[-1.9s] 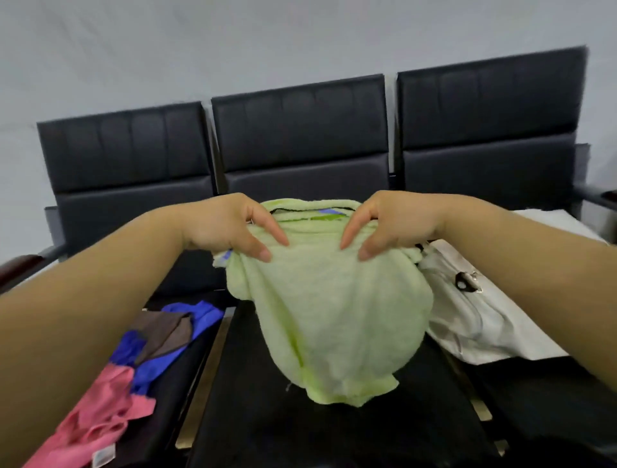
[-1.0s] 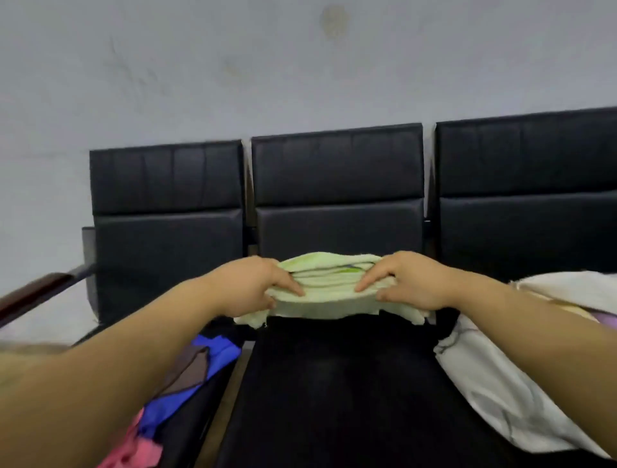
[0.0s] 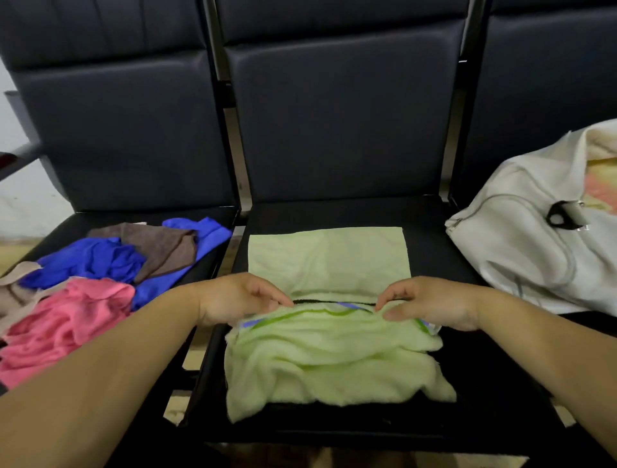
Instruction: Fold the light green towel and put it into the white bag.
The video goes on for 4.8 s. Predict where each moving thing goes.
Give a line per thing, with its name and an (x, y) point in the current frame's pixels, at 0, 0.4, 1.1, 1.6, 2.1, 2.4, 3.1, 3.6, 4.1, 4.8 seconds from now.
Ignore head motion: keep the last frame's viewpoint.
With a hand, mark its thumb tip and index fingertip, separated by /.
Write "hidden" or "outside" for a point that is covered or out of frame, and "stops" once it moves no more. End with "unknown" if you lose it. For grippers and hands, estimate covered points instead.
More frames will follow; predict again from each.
left hand: (277, 305)/(292, 307) (254, 261)/(262, 251) (252, 277)/(254, 273) (245, 290)/(246, 281) (241, 300)/(237, 301) (243, 304)/(241, 296) (228, 302)/(228, 301) (239, 274)/(239, 273) (249, 244)/(250, 242) (247, 231)/(254, 230)
right hand: (381, 317)/(375, 312) (384, 266)/(379, 246) (388, 291)/(384, 284) (386, 301)/(378, 298) (388, 311)/(390, 304) (386, 303)/(403, 316) (391, 324)/(379, 310) (387, 264)/(389, 263) (396, 244)/(392, 235) (392, 228)/(392, 225)

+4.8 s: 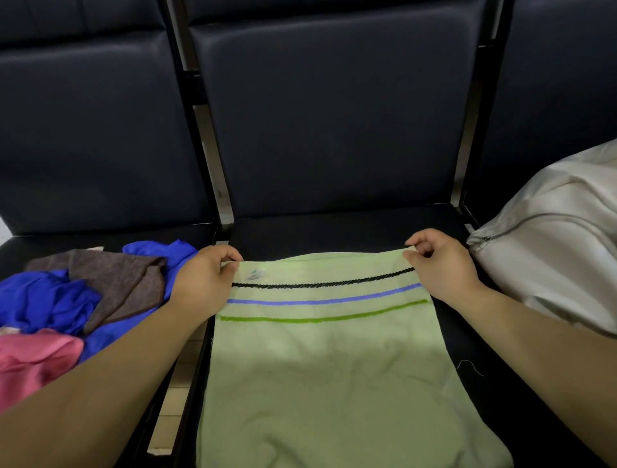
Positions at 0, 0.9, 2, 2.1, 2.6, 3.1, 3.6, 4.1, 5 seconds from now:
light green striped towel: (337, 367) (336, 370) (348, 291) (338, 344) (342, 364) (337, 339) (344, 339) (346, 342) outside
left hand: (231, 260)/(240, 258) (228, 272)/(231, 263) (188, 331)/(190, 327) (202, 403)/(209, 398) (220, 325)/(224, 313) (234, 281)/(240, 278) (259, 295)/(245, 269) (354, 358)/(334, 316) outside
right hand: (407, 250)/(407, 246) (414, 263)/(411, 253) (511, 285)/(502, 262) (493, 360)/(480, 339) (441, 321)/(434, 311) (423, 286)/(416, 278) (426, 289)/(423, 271) (432, 425)/(422, 405) outside

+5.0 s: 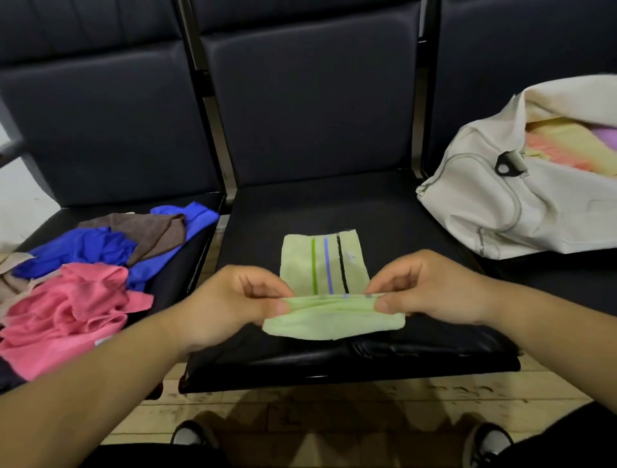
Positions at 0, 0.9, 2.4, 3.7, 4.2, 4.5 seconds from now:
light green striped towel: (328, 288) (328, 270) (339, 274) (363, 266) outside outside
left hand: (288, 309)/(294, 302) (293, 237)/(294, 236) (304, 255)/(308, 246) (340, 276)/(337, 247) (534, 153)/(556, 114) (607, 109)/outside
right hand: (378, 309)/(369, 298) (354, 238)/(353, 238) (367, 259)/(363, 259) (368, 272)/(347, 252) (601, 164)/(588, 130) outside

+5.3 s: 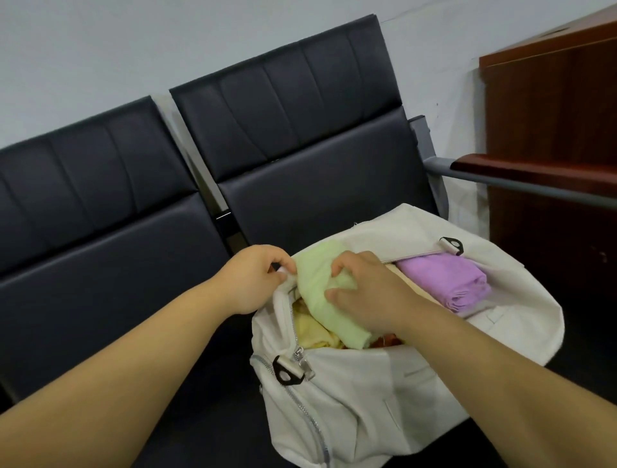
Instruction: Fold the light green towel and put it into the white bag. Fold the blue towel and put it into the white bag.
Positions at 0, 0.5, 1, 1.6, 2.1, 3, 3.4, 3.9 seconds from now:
light green striped towel: (326, 290) (315, 300) (325, 303) (347, 307) stops
white zippered bag: (395, 352) (392, 350) (390, 354) (277, 419) stops
left hand: (284, 270)/(298, 273) (272, 257)/(293, 246) (290, 267)/(302, 247) outside outside outside outside outside
right hand: (327, 290)/(330, 276) (317, 296)/(319, 275) (324, 310)/(334, 278) outside/(97, 444) outside outside outside outside

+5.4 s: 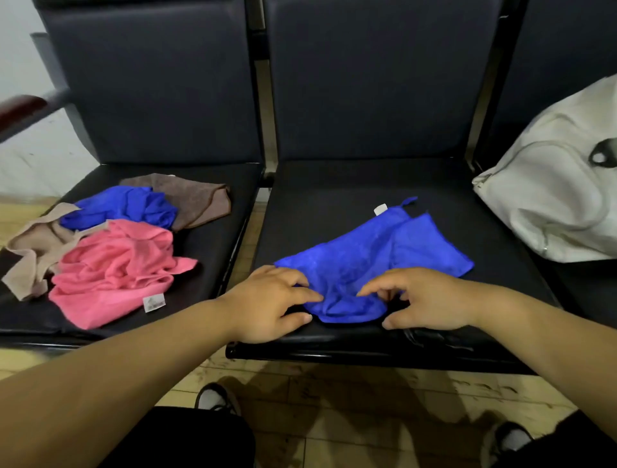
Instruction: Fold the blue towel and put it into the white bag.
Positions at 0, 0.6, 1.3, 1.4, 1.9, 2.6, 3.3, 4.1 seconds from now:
blue towel with hanging loop: (366, 265) (376, 272) (377, 275) (366, 269) (365, 221) (379, 57) (365, 273) (370, 262)
left hand: (309, 314)/(319, 296) (311, 332)/(325, 303) (283, 278)/(294, 277) (274, 255)/(283, 256) (265, 190)/(270, 180) (256, 53)/(263, 36) (273, 246)/(278, 241) (296, 212)/(301, 210)
right hand: (382, 325)/(358, 297) (374, 329)/(344, 299) (424, 251)/(428, 239) (440, 236)/(446, 224) (464, 159)/(467, 147) (502, 36)/(509, 21) (450, 251)/(446, 246) (448, 237)/(446, 233)

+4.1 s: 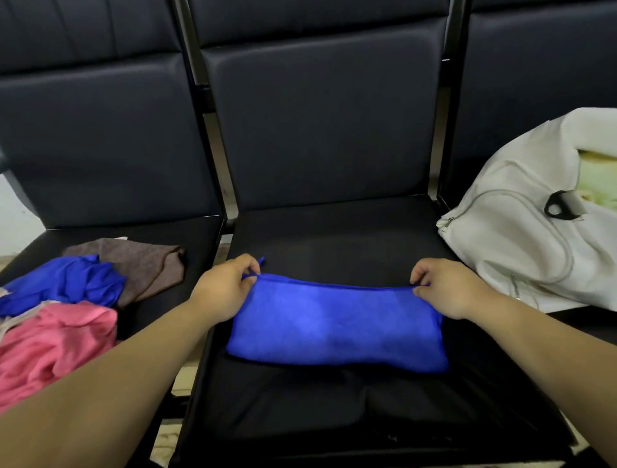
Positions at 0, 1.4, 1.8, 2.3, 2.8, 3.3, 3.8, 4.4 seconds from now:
blue towel with hanging loop: (337, 323) (345, 302) (349, 310) (372, 344) (364, 311) (356, 298) (359, 314) (369, 335)
left hand: (252, 275)/(257, 273) (337, 322)/(333, 292) (360, 397)/(370, 380) (333, 415)/(341, 402) (325, 287)/(332, 283) (318, 280)/(320, 271) (333, 364)/(340, 341) (321, 326)/(333, 321)
right hand: (416, 290)/(413, 286) (410, 373)/(400, 358) (418, 387)/(407, 369) (427, 414)/(416, 400) (393, 285)/(387, 284) (380, 289)/(378, 278) (396, 348)/(384, 341) (397, 307)/(393, 304)

